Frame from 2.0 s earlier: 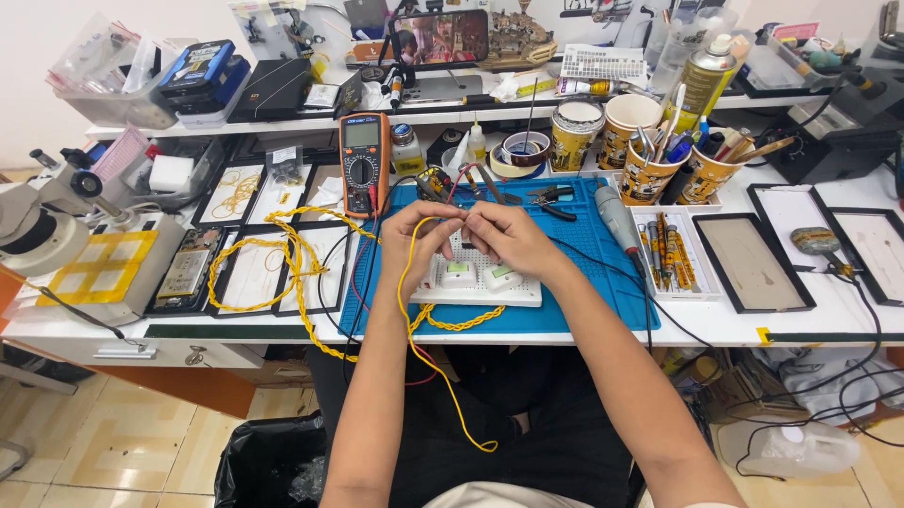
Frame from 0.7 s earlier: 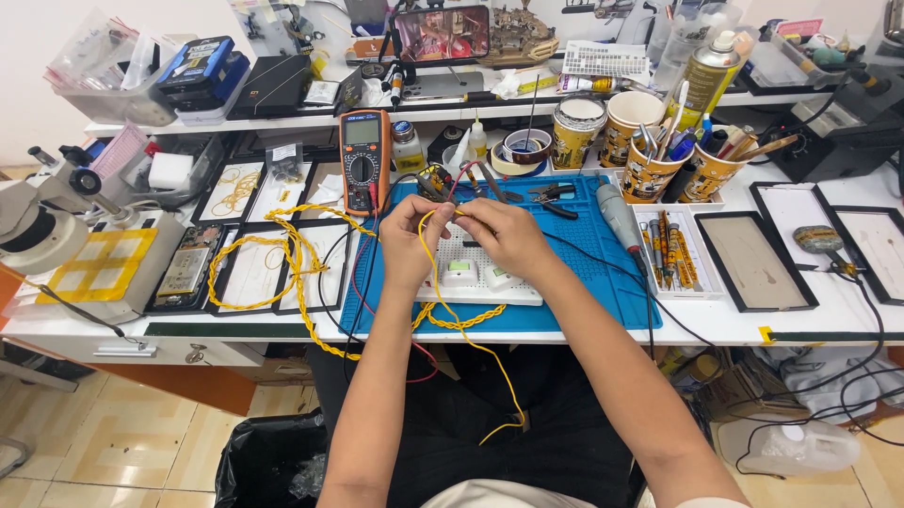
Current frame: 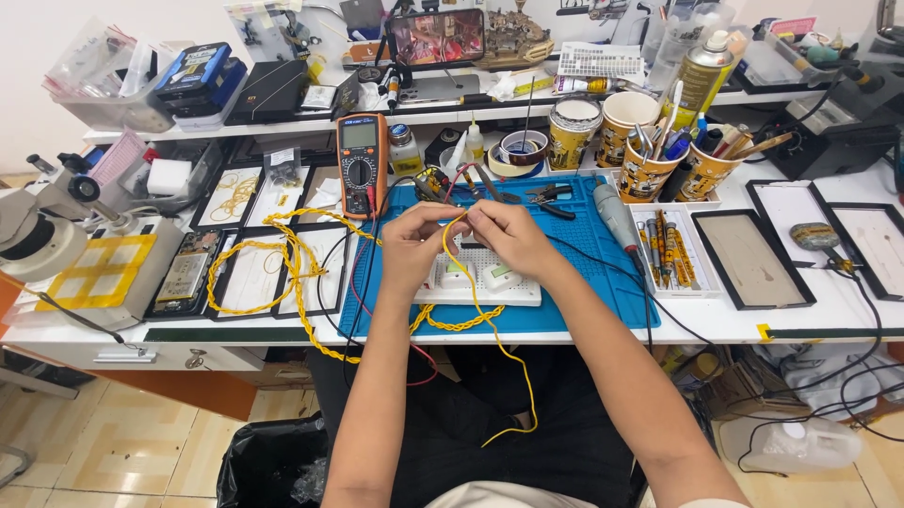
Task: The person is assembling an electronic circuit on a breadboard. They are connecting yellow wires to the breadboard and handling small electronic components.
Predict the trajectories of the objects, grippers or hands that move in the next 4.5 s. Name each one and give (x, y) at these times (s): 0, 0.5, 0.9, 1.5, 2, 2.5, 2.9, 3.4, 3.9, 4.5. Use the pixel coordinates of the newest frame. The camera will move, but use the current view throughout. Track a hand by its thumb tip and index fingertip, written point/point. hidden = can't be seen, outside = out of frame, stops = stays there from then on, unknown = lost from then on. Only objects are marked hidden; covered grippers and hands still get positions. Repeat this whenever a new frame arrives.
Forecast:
single yellow wire with coiled end: (472, 285) (488, 284) (490, 286) (478, 280) (504, 279) (501, 276) (483, 265) (503, 283) (392, 289) (345, 250)
left hand: (468, 225)/(462, 210) (460, 220)/(452, 218) (467, 226)/(467, 214) (424, 205)/(413, 214) (467, 226)/(462, 214) (452, 222)/(447, 214) (439, 218)/(420, 227) (457, 229)/(442, 232) (306, 383)/(286, 414) (273, 399)/(300, 342)
right hand: (471, 210)/(467, 238) (456, 237)/(447, 249) (463, 221)/(454, 243) (457, 236)/(453, 251) (463, 225)/(466, 248) (458, 228)/(462, 249) (453, 232)/(449, 243) (471, 216)/(467, 219) (483, 203)/(481, 203) (459, 234)/(438, 228)

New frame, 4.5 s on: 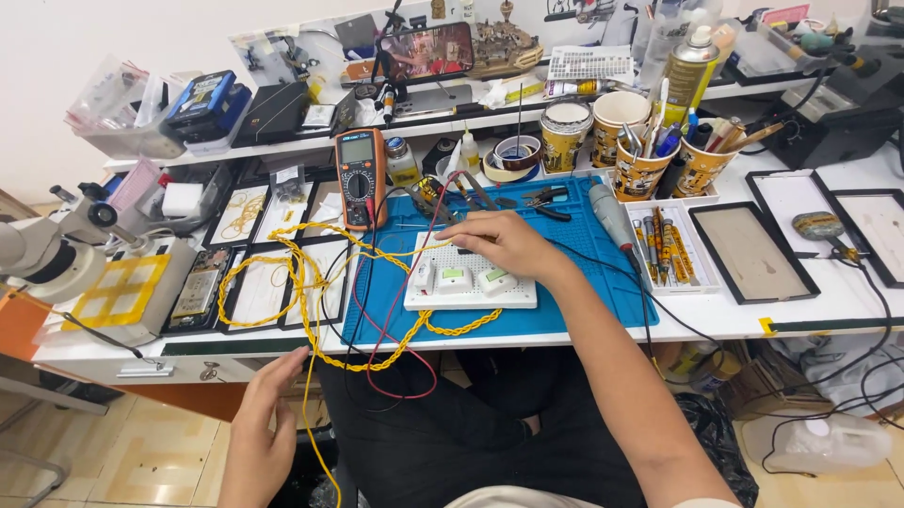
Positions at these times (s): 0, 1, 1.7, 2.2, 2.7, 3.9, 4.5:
single yellow wire with coiled end: (346, 262) (450, 277) (485, 359) (453, 374) (438, 363) (468, 377) (463, 376)
left hand: (282, 409)/(306, 353) (447, 290)/(447, 291) (476, 365)/(492, 372) (450, 386)/(455, 380) (431, 364)/(440, 368) (461, 382)/(483, 382) (458, 376)/(472, 391)
right hand: (457, 241)/(436, 236) (453, 280)/(442, 271) (478, 337)/(470, 340) (450, 361)/(468, 385) (442, 370)/(446, 365) (477, 376)/(481, 384) (466, 381)/(473, 388)

